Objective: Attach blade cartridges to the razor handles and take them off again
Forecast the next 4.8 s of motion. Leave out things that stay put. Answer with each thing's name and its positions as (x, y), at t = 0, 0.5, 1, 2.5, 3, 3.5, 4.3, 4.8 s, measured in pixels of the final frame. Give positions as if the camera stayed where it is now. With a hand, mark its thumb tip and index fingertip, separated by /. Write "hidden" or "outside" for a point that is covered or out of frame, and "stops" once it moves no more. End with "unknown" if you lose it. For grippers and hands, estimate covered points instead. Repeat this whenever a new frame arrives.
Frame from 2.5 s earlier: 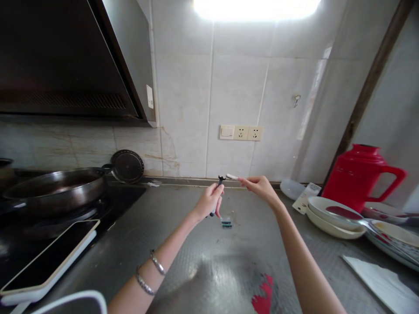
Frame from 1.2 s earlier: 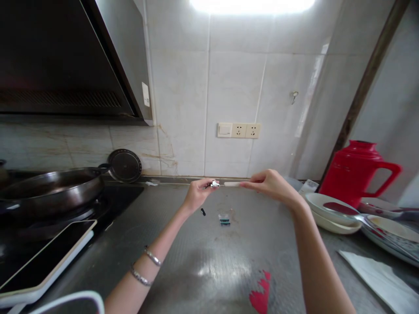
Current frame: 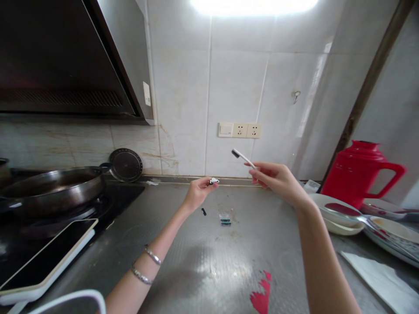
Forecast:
black and silver razor handle: (211, 182) (206, 182) (208, 184) (214, 193) (213, 193) (213, 193) (212, 192) (208, 188)
white toothbrush: (250, 164) (228, 223) (219, 240) stops
black and green blade cartridge: (225, 220) (225, 220) (225, 220) (225, 220) (225, 221) (225, 220) (225, 218) (222, 192)
left hand: (217, 185)/(217, 183) (213, 177)/(212, 177) (215, 179)/(214, 180) (222, 189)/(219, 189) (221, 189)/(219, 189) (221, 188)/(219, 189) (220, 187)/(218, 188) (216, 183)/(214, 184)
right hand: (253, 171)/(246, 169) (226, 213)/(230, 221) (218, 227)/(222, 231) (227, 219)/(226, 221) (227, 219)/(226, 222) (227, 219)/(226, 222) (230, 216)/(227, 218) (228, 193)/(222, 193)

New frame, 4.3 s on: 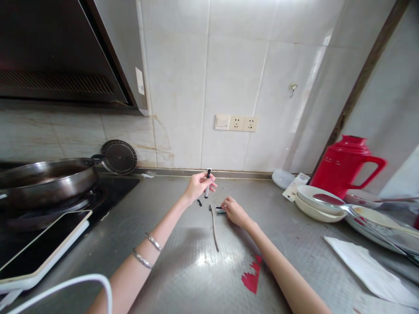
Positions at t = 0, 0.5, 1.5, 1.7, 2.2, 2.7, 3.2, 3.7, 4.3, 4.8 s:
black and green blade cartridge: (220, 208) (219, 184) (220, 166) (219, 166) (214, 168) (214, 169) (214, 170) stops
left hand: (216, 178)/(214, 180) (211, 174)/(210, 176) (212, 177)/(212, 175) (218, 184)/(212, 180) (219, 186)/(212, 182) (219, 187)/(212, 182) (220, 187)/(213, 183) stops
right hand: (225, 207)/(222, 209) (224, 184)/(218, 184) (226, 169)/(221, 167) (226, 168)/(220, 166) (223, 170)/(216, 168) (223, 170)/(216, 169) (223, 171)/(216, 170) stops

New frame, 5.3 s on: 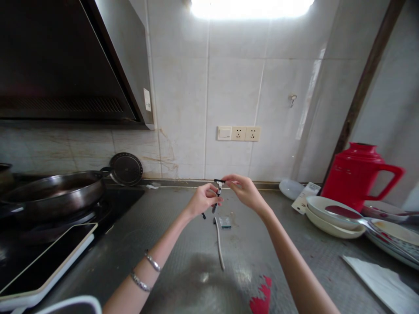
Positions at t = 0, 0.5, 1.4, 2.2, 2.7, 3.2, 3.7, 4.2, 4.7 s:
black and silver razor handle: (217, 197) (211, 191) (211, 209) (209, 232) (209, 237) stops
black and green blade cartridge: (220, 181) (211, 174) (206, 193) (206, 220) stops
left hand: (224, 199)/(218, 195) (213, 187)/(210, 178) (192, 185)/(183, 179) (187, 192)/(183, 187) (202, 212)/(204, 208) (206, 216)/(207, 218) (204, 215)/(206, 218) (206, 217)/(206, 219) (204, 214)/(204, 211)
right hand: (228, 182)/(222, 182) (227, 181)/(224, 180) (213, 210)/(219, 220) (212, 235)/(215, 241) (219, 220)/(224, 232) (234, 214)/(235, 224) stops

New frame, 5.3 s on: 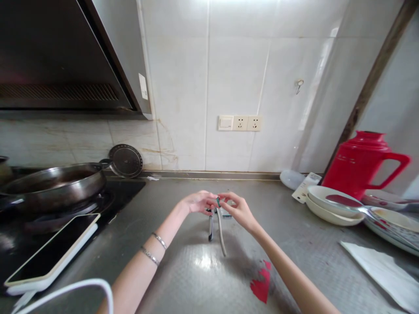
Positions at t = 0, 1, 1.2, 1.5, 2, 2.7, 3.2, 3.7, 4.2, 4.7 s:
black and silver razor handle: (211, 226) (211, 226) (211, 226) (211, 226) (211, 226) (211, 226) (211, 226) (211, 223) (212, 219) (235, 209)
black and green blade cartridge: (218, 201) (222, 198) (219, 199) (221, 200) (227, 210) (226, 212) (226, 212) (226, 212) (226, 212) hidden
black and green blade cartridge: (209, 210) (209, 210) (209, 210) (209, 210) (209, 210) (209, 210) (209, 210) (209, 210) (210, 205) (228, 196)
left hand: (217, 198)/(221, 201) (220, 201)/(220, 205) (216, 199)/(216, 203) (217, 201)/(215, 205) (215, 200)/(214, 205) (215, 202)/(215, 206) (212, 216)/(206, 221) (214, 228)/(208, 231) (212, 225)/(208, 227) (235, 221)/(229, 221)
right hand: (222, 202)/(218, 197) (226, 198)/(225, 196) (224, 201)/(221, 200) (227, 202)/(224, 200) (232, 211)/(230, 210) (231, 211)/(229, 211) (232, 206)/(230, 208) (231, 206)/(230, 208) (228, 205)/(227, 208) (231, 210)/(230, 212)

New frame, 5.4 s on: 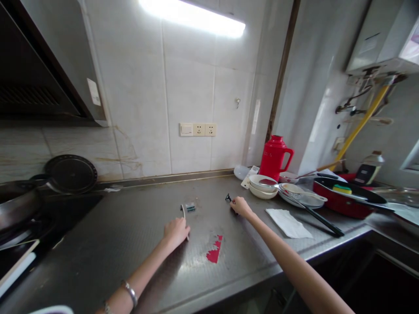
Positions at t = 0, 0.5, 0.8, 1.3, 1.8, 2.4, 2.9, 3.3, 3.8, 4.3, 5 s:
white toothbrush: (185, 220) (190, 210) (209, 205) (238, 201) (242, 207) (242, 209) stops
clear plastic cartridge case: (191, 208) (191, 208) (191, 208) (194, 208) (190, 207) (190, 207) (206, 208) (222, 208) (246, 202) stops
left hand: (187, 226)/(184, 230) (190, 218)/(188, 224) (206, 216)/(204, 218) (197, 209)/(196, 208) (190, 212)/(187, 202) (191, 212)/(191, 202) (207, 213)/(206, 200) (215, 215)/(211, 198) (185, 207)/(184, 203) (169, 206)/(169, 202) (156, 213)/(156, 219)
right hand: (232, 204)/(233, 208) (221, 201)/(222, 205) (203, 203)/(204, 202) (233, 197)/(236, 202) (238, 202)/(240, 204) (236, 199)/(240, 203) (223, 213)/(217, 199) (226, 213)/(221, 202) (253, 206)/(246, 198) (251, 204)/(243, 195) (199, 205)/(202, 211)

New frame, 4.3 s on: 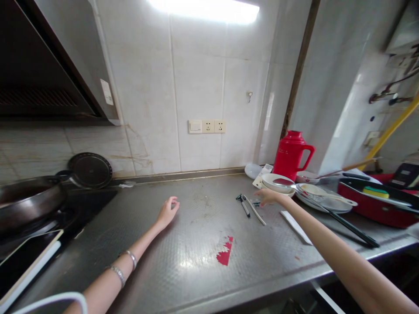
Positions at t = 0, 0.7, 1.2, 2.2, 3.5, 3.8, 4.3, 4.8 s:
black and silver razor handle: (245, 208) (245, 208) (245, 208) (245, 215) (231, 199) (211, 206) (200, 212) (178, 215)
white toothbrush: (254, 210) (254, 210) (254, 210) (254, 210) (254, 210) (254, 210) (254, 210) (247, 202)
black and green blade cartridge: (239, 197) (239, 197) (239, 197) hidden (226, 189) (206, 191) (198, 199) (177, 202)
left hand: (178, 203)/(178, 199) (166, 210)/(165, 216) (167, 213)/(167, 217) (167, 214)/(166, 220) (185, 200)/(182, 210) (211, 201)/(206, 212) (202, 208)/(199, 216) (179, 210)/(176, 216)
right hand: (263, 204)/(255, 195) (208, 204)/(212, 210) (207, 206)/(210, 212) (236, 200)/(237, 200) (231, 204)/(235, 209) (214, 210)/(217, 212) (205, 218)/(210, 219) (245, 206)/(248, 213)

